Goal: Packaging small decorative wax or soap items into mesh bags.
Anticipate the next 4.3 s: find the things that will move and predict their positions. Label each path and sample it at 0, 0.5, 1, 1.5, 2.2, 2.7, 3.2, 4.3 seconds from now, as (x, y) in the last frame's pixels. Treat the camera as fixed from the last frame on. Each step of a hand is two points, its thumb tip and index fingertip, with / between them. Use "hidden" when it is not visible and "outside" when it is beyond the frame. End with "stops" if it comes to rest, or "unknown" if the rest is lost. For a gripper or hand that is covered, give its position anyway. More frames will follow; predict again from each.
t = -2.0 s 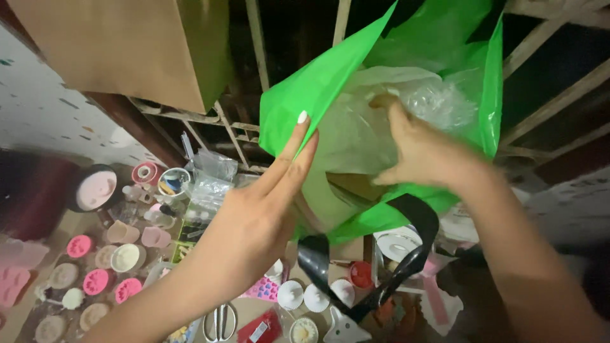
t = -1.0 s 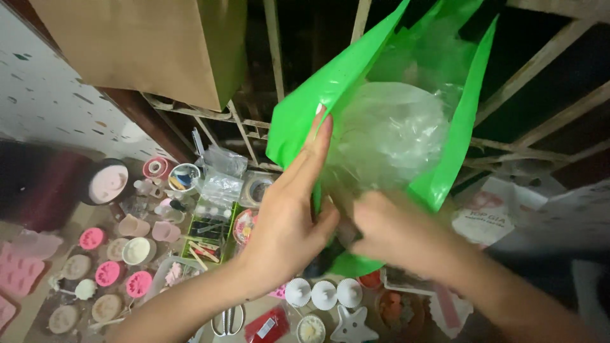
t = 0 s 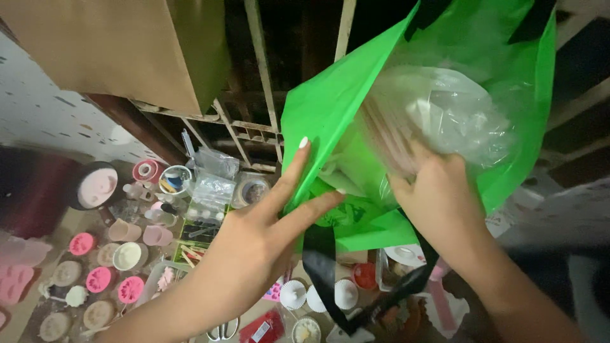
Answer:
green plastic shopping bag: (410, 124) (396, 133) (385, 128) (402, 120) (395, 122) (386, 119) (356, 144) (356, 144)
clear zip bag of white pouches: hidden hidden (433, 106) (433, 106) (439, 91) (473, 115) (474, 215) outside
bundle of translucent plastic bags: (434, 119) (408, 127) (380, 147) (406, 162) (384, 151) (400, 171) (370, 233) hidden
left hand: (289, 241)/(333, 196) (318, 211)/(335, 144) (315, 199)/(332, 143) (383, 193)/(395, 170) (360, 216)/(360, 207) (372, 168)/(383, 149) (412, 227)/(418, 153) outside/(254, 318)
right hand: (394, 177)/(409, 143) (373, 218)/(373, 156) (377, 225)/(377, 213) (420, 209)/(413, 206) (422, 128)/(420, 116) (509, 120)/(515, 121) (521, 150)/(528, 159) outside

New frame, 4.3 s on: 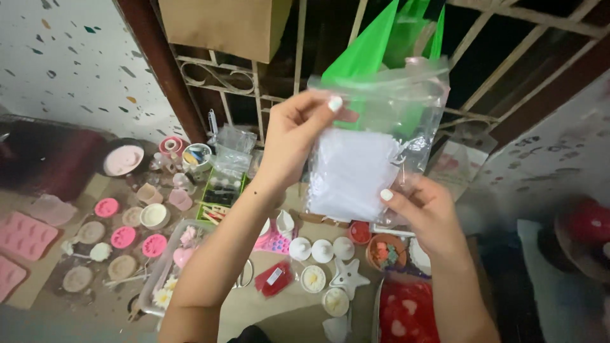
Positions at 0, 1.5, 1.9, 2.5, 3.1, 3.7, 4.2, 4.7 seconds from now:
green plastic shopping bag: (376, 52) (374, 42) (400, 61) (401, 72) (378, 58) (383, 53) (410, 49) hidden
clear zip bag of white pouches: (367, 152) (391, 37) (418, 18) (418, 18) (418, 18) (418, 18) hidden hidden
left hand: (337, 107)/(345, 104) (395, 66)/(406, 71) outside unknown
right hand: (389, 195)/(385, 185) (414, 53)/(410, 37) outside outside (402, 135)/(404, 99) (453, 58)/(460, 46) outside (448, 2)/outside

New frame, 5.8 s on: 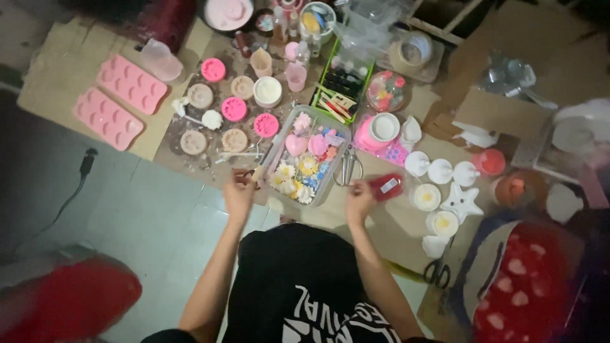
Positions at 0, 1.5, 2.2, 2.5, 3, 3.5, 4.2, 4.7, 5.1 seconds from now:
plastic packet of red mesh bags: (386, 187) (387, 232) (368, 206) (378, 191) (378, 191) (378, 191) hidden hidden hidden
red mesh drawstring bag: hidden hidden (419, 187) (352, 176) (241, 160) (289, 168) (376, 211) (396, 222) (403, 219)
white wax heart: hidden hidden hidden hidden (301, 186) (334, 181) (399, 209) (385, 224) (393, 223)
left hand: (252, 181)/(246, 172) (378, 234)/(391, 219) (368, 214)/(365, 184) (342, 170)/(345, 166) (235, 156)/(235, 157) (284, 169)/(279, 164) (375, 210)/(375, 202) (394, 200)/(400, 200) (390, 186)/(401, 188)
right hand: (355, 185)/(356, 182) (411, 234)/(413, 228) (432, 197)/(432, 195) (368, 190)/(367, 187) (305, 196)/(301, 183) (338, 186)/(342, 176) (401, 222)/(411, 212) (433, 216)/(418, 203) (439, 225)/(432, 222)

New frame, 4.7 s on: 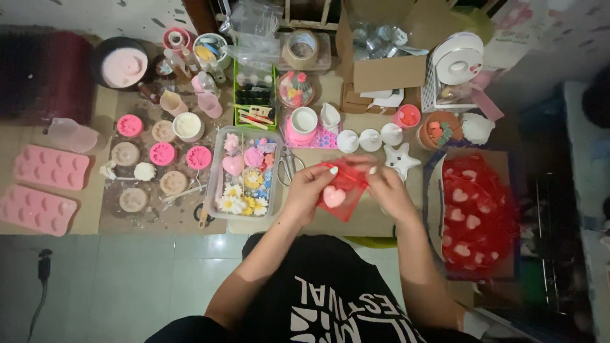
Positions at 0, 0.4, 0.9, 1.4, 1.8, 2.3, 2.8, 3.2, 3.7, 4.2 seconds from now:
red mesh drawstring bag: (341, 191) (347, 186) (331, 183) (339, 191) (343, 192) (354, 196) (349, 198) (351, 200) (349, 197) (346, 194)
white wax heart: (334, 196) (340, 193) (327, 183) (336, 190) (344, 196) (354, 203) (349, 203) (349, 203) (347, 199) (343, 197)
left hand: (332, 172)/(339, 170) (324, 161)/(335, 159) (304, 163)/(314, 162) (334, 173)/(332, 169) (340, 176)/(336, 168) (352, 189)/(350, 190) (348, 186)/(352, 164) (354, 181)/(355, 181) (349, 178)/(353, 175) (342, 173)/(346, 172)
right hand: (368, 172)/(353, 167) (377, 178)/(373, 179) (390, 176)/(384, 169) (341, 180)/(345, 165) (347, 174)/(347, 168) (372, 168)/(371, 161) (367, 188)/(366, 185) (371, 182)/(373, 176) (362, 188)/(364, 179) (359, 195)/(360, 184)

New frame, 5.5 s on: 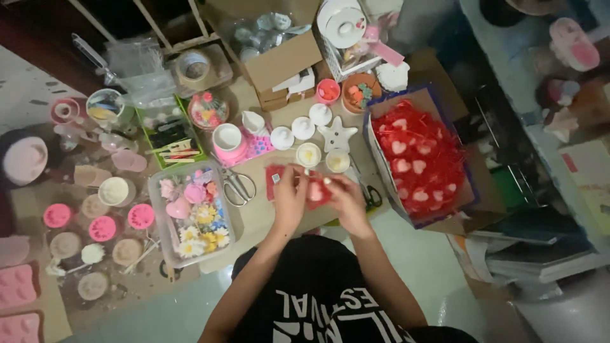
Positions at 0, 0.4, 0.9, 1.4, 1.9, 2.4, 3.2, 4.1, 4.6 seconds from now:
plastic packet of red mesh bags: (275, 181) (275, 181) (274, 191) (276, 199) (293, 203) (277, 193) (277, 193) (277, 193) hidden
red mesh drawstring bag: (316, 190) (417, 148) hidden hidden hidden hidden hidden hidden hidden
red mesh drawstring bag: hidden hidden hidden hidden (304, 179) (266, 181) (145, 270) (221, 223) (268, 206)
white wax heart: hidden hidden hidden hidden hidden hidden (209, 240) (211, 185) (261, 186)
left hand: (301, 173)/(301, 171) (218, 191)/(219, 189) (265, 225)/(258, 221) (282, 211)/(278, 195) (298, 217)/(295, 202) (252, 189)/(257, 179) (132, 276)/(135, 276) (214, 217)/(209, 213) (264, 197)/(266, 190)
right hand: (333, 180)/(329, 173) (406, 144)/(413, 141) (280, 179)/(274, 172) (297, 187)/(289, 180) (309, 176)/(309, 172) (277, 179)/(277, 178) (212, 245)/(205, 233) (224, 181)/(207, 162) (264, 183)/(256, 170)

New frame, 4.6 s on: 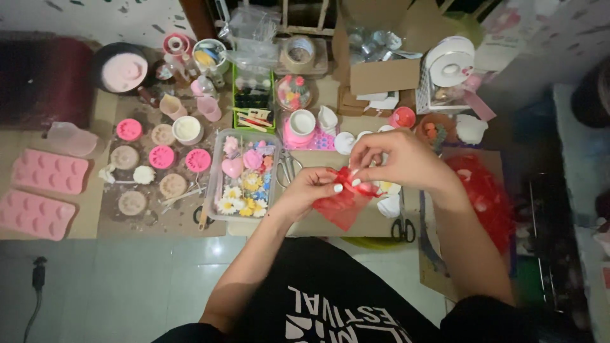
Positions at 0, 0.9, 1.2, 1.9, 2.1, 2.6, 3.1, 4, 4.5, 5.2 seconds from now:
red mesh drawstring bag: (345, 199) (359, 183) (354, 187) (335, 187) (339, 185) (348, 188) (347, 195) (347, 199) (357, 186) (357, 168)
white wax heart: (354, 179) (351, 186) (347, 186) (332, 184) (335, 184) (341, 190) (347, 196) (345, 200) (356, 186) (353, 172)
left hand: (339, 190)/(342, 185) (347, 165)/(351, 158) (340, 164)/(347, 165) (315, 164)/(325, 163) (323, 165)/(327, 160) (344, 179)/(346, 169) (345, 177)/(347, 166) (348, 176)/(351, 177) (357, 159)/(359, 161) (346, 140)/(351, 142)
right hand: (359, 178)/(356, 164) (402, 172)/(394, 168) (385, 184)/(379, 183) (390, 183)/(383, 186) (390, 171)/(383, 175) (353, 178)/(355, 169) (358, 176)/(359, 172) (363, 184)/(360, 177) (370, 174)/(368, 166) (381, 190)/(383, 183)

